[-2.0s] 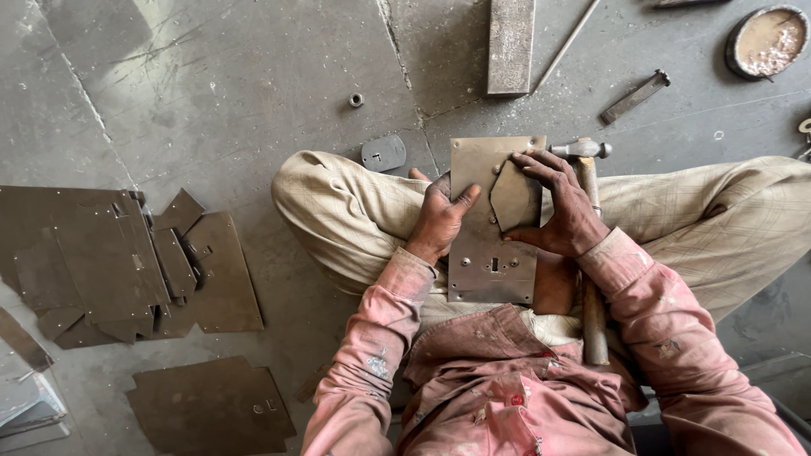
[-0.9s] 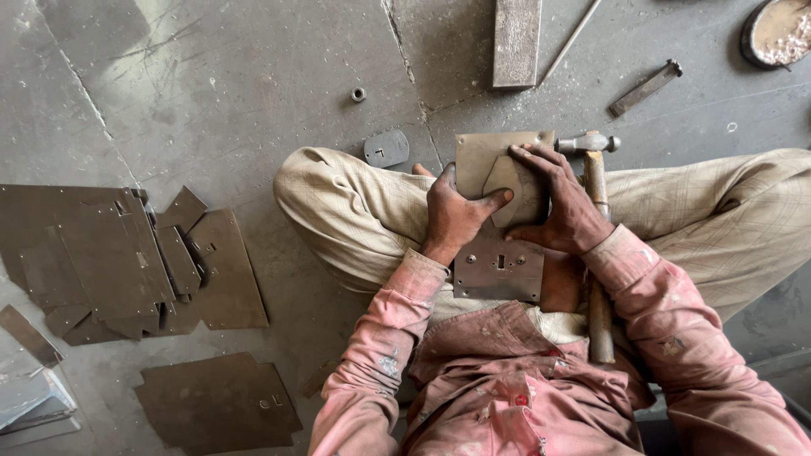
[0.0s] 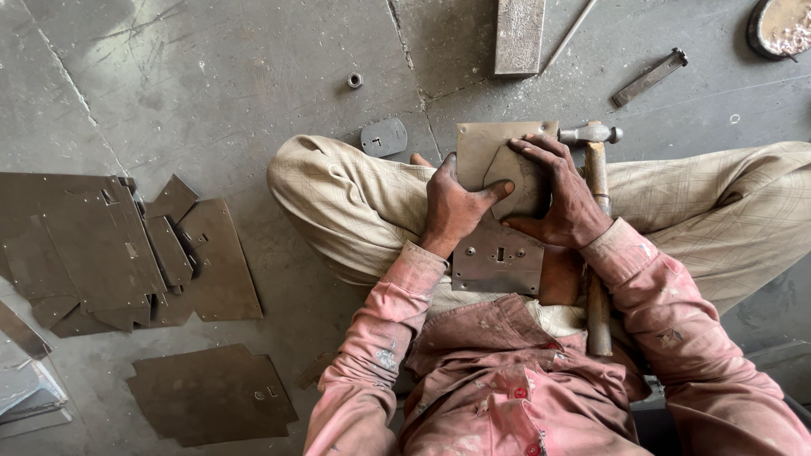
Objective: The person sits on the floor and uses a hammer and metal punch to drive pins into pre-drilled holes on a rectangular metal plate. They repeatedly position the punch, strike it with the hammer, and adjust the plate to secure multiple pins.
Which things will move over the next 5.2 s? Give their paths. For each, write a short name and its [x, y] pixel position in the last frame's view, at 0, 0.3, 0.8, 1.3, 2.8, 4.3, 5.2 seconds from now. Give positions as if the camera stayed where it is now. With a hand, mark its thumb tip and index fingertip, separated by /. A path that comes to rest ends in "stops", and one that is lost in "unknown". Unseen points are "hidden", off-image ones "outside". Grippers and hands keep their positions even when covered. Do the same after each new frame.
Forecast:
small diamond-shaped metal plate: [513, 184] [515, 182] [513, 182] [513, 183] [507, 191] [503, 195] [500, 195]
left hand: [513, 187]/[482, 161] [514, 186]/[481, 160] [513, 186]/[482, 161] [514, 185]/[483, 161] [515, 193]/[489, 173] [513, 197]/[484, 177] [510, 197]/[481, 177]
right hand: [507, 225]/[522, 146] [512, 223]/[525, 145] [511, 223]/[521, 146] [524, 224]/[549, 138] outside outside outside

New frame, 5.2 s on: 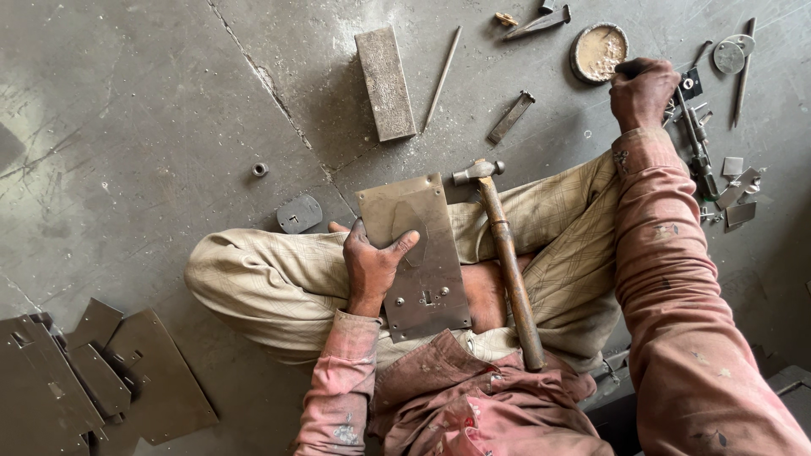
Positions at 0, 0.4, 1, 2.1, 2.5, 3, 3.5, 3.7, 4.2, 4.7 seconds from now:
rectangular metal lock plate with keyhole: [414, 258] [415, 252] [344, 357] [351, 354] [351, 354] [351, 355] [353, 357] [351, 361] [358, 360] [359, 360]
thin metal scriber: [621, 77] [559, 135] [371, 311] [369, 309] [368, 303] [369, 305] [369, 311] [373, 286] [364, 284] [362, 288]
left hand: [416, 234]/[387, 222] [409, 230]/[393, 213] [329, 284]/[342, 275] [342, 290]/[354, 283] [345, 288]/[355, 283] [347, 289]/[358, 284] stops
right hand: [625, 75]/[618, 66] [623, 75]/[624, 71] [378, 306]/[374, 299] [370, 317]/[367, 303] [365, 310]/[365, 296] [368, 315]/[366, 301] [374, 316]/[372, 303] [375, 287]/[375, 279] [366, 284]/[373, 278] [359, 292]/[375, 284]

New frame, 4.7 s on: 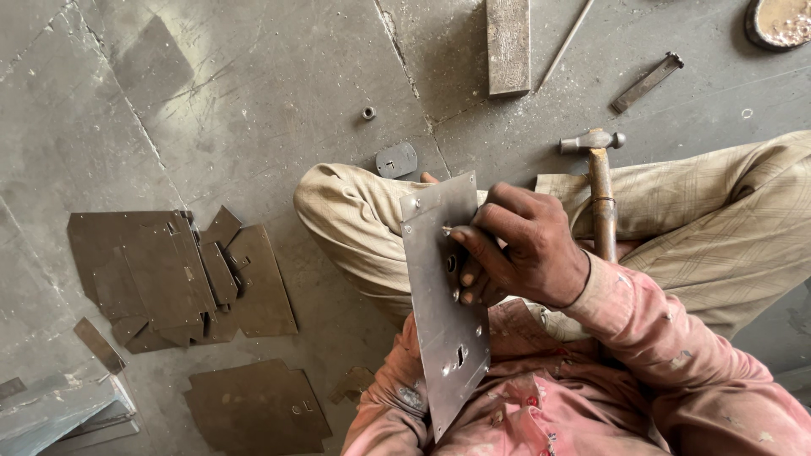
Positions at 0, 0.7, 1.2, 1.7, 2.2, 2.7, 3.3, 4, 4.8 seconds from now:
rectangular metal lock plate with keyhole: [446, 303] [433, 293] [437, 290] [437, 291] [493, 192] [509, 197] [513, 207] [507, 192] [422, 83]
small diamond-shaped metal plate: hidden hidden hidden hidden [477, 169] [498, 172] [519, 180] [523, 128] [528, 64]
thin metal scriber: [464, 232] [463, 282] [462, 285] [710, 164] outside outside hidden hidden hidden
left hand: [455, 232]/[463, 233] [450, 221]/[457, 223] [437, 233]/[453, 223] [433, 237]/[455, 213] [472, 166]/[468, 147] [496, 170]/[484, 155] [524, 176]/[499, 158] [458, 150]/[474, 155] [380, 54]/[384, 58]
right hand: [460, 236]/[477, 231] [469, 287]/[472, 273] [462, 290]/[471, 277] [545, 229]/[546, 230] outside outside [522, 217]/[503, 147] [532, 165]/[531, 83] [629, 57]/outside

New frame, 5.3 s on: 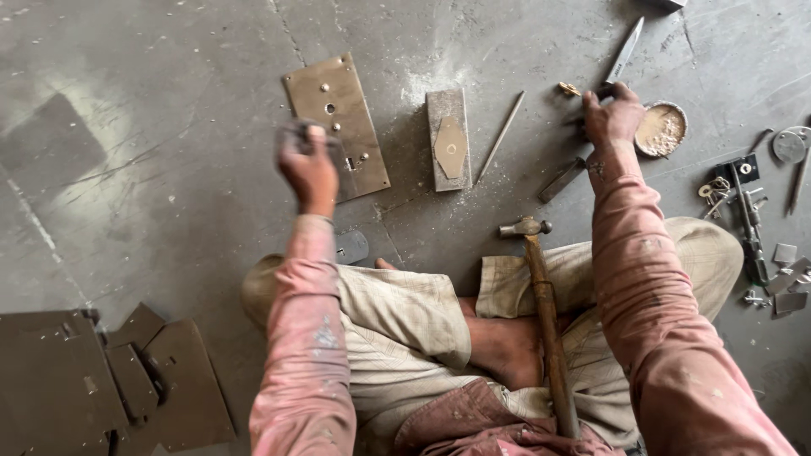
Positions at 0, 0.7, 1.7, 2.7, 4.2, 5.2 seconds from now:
ball-peen hammer with wooden handle: [549, 320] [550, 323] [594, 223] [598, 217] [522, 287] [704, 212]
dark tapered metal punch: [606, 94] [417, 125] [438, 102] [447, 144] [415, 215] [415, 215]
flat steel chisel with mushroomed head: [564, 180] [564, 180] [564, 180] [564, 180] [516, 164] [315, 199]
left hand: [319, 125]/[316, 124] [437, 131]/[434, 121] [444, 106]/[447, 89] [450, 144]/[442, 139] [495, 195]/[486, 200] [373, 233]/[358, 201]
right hand: [590, 97]/[599, 93] [535, 290]/[550, 273] [580, 272]/[588, 258] [575, 255]/[589, 242] [525, 163]/[526, 148] [622, 199]/[665, 166]

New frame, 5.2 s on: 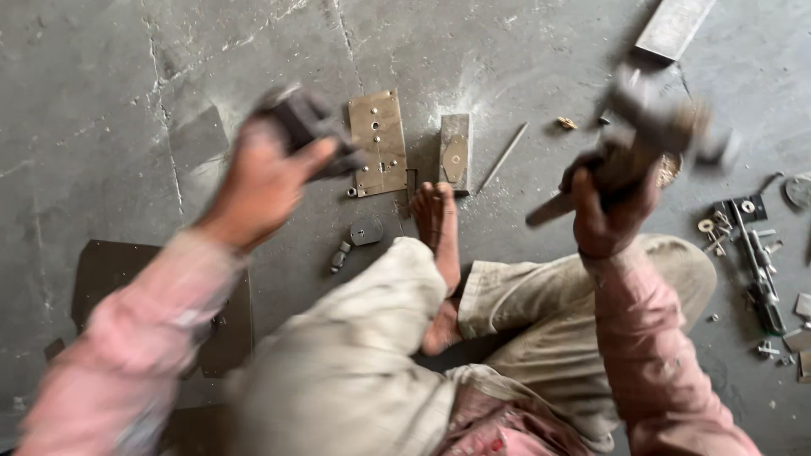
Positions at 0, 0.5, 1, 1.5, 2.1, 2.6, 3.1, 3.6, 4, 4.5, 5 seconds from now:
ball-peen hammer with wooden handle: [615, 167] [583, 191] [570, 171] [577, 195] [644, 213] [674, 202] [663, 184] [656, 159] [616, 142] [646, 139] [569, 102]
flat steel chisel with mushroomed head: [308, 128] [453, 91] [475, 135] [482, 144] [483, 152] [482, 152] [479, 144] [471, 141] [462, 143] [451, 145] [431, 146]
left hand: [329, 142]/[323, 120] [466, 100]/[463, 85] [471, 139]/[482, 123] [472, 150]/[486, 133] [474, 151]/[486, 140] [469, 149]/[482, 134] [466, 149]/[476, 132] [464, 148]/[467, 135] [469, 148]/[462, 138] [463, 149]/[455, 143] [440, 143]/[435, 143]
right hand: [584, 178]/[616, 146] [542, 200]/[556, 189] [556, 217]/[562, 207] [568, 235]/[573, 227] [640, 204]/[632, 212] [596, 210]/[611, 203] [606, 196]/[619, 189] [629, 171]/[618, 174] [596, 167]/[603, 167] [595, 172]/[592, 173] [566, 161]/[583, 151]

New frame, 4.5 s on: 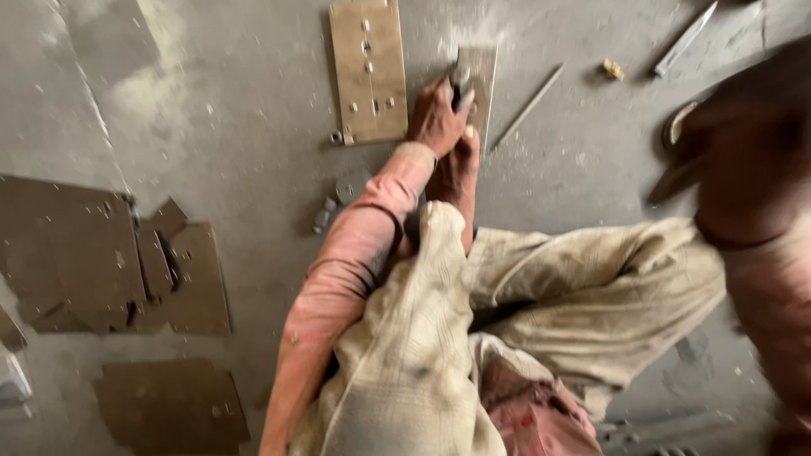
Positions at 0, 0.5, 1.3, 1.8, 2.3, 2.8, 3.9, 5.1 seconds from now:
ball-peen hammer with wooden handle: [722, 133] [655, 80] [671, 81] [578, 95] [567, 115] [636, 99] [742, 202] [572, 131]
flat steel chisel with mushroomed head: [459, 84] [433, 83] [447, 92] [450, 93] [443, 98] [465, 67] [475, 71] [482, 77]
left hand: [473, 91]/[463, 80] [445, 82]/[439, 78] [462, 96]/[453, 85] [470, 96]/[457, 86] [472, 91]/[458, 88] [492, 80]/[469, 81] [493, 87]/[477, 74] [480, 85]/[486, 72]
right hand: [639, 156]/[630, 151] [619, 150]/[643, 139] [656, 159]/[660, 149] [598, 164]/[617, 155] [581, 165]/[605, 155] [624, 165]/[643, 156] [724, 161]/[736, 150] [615, 181]/[621, 176]

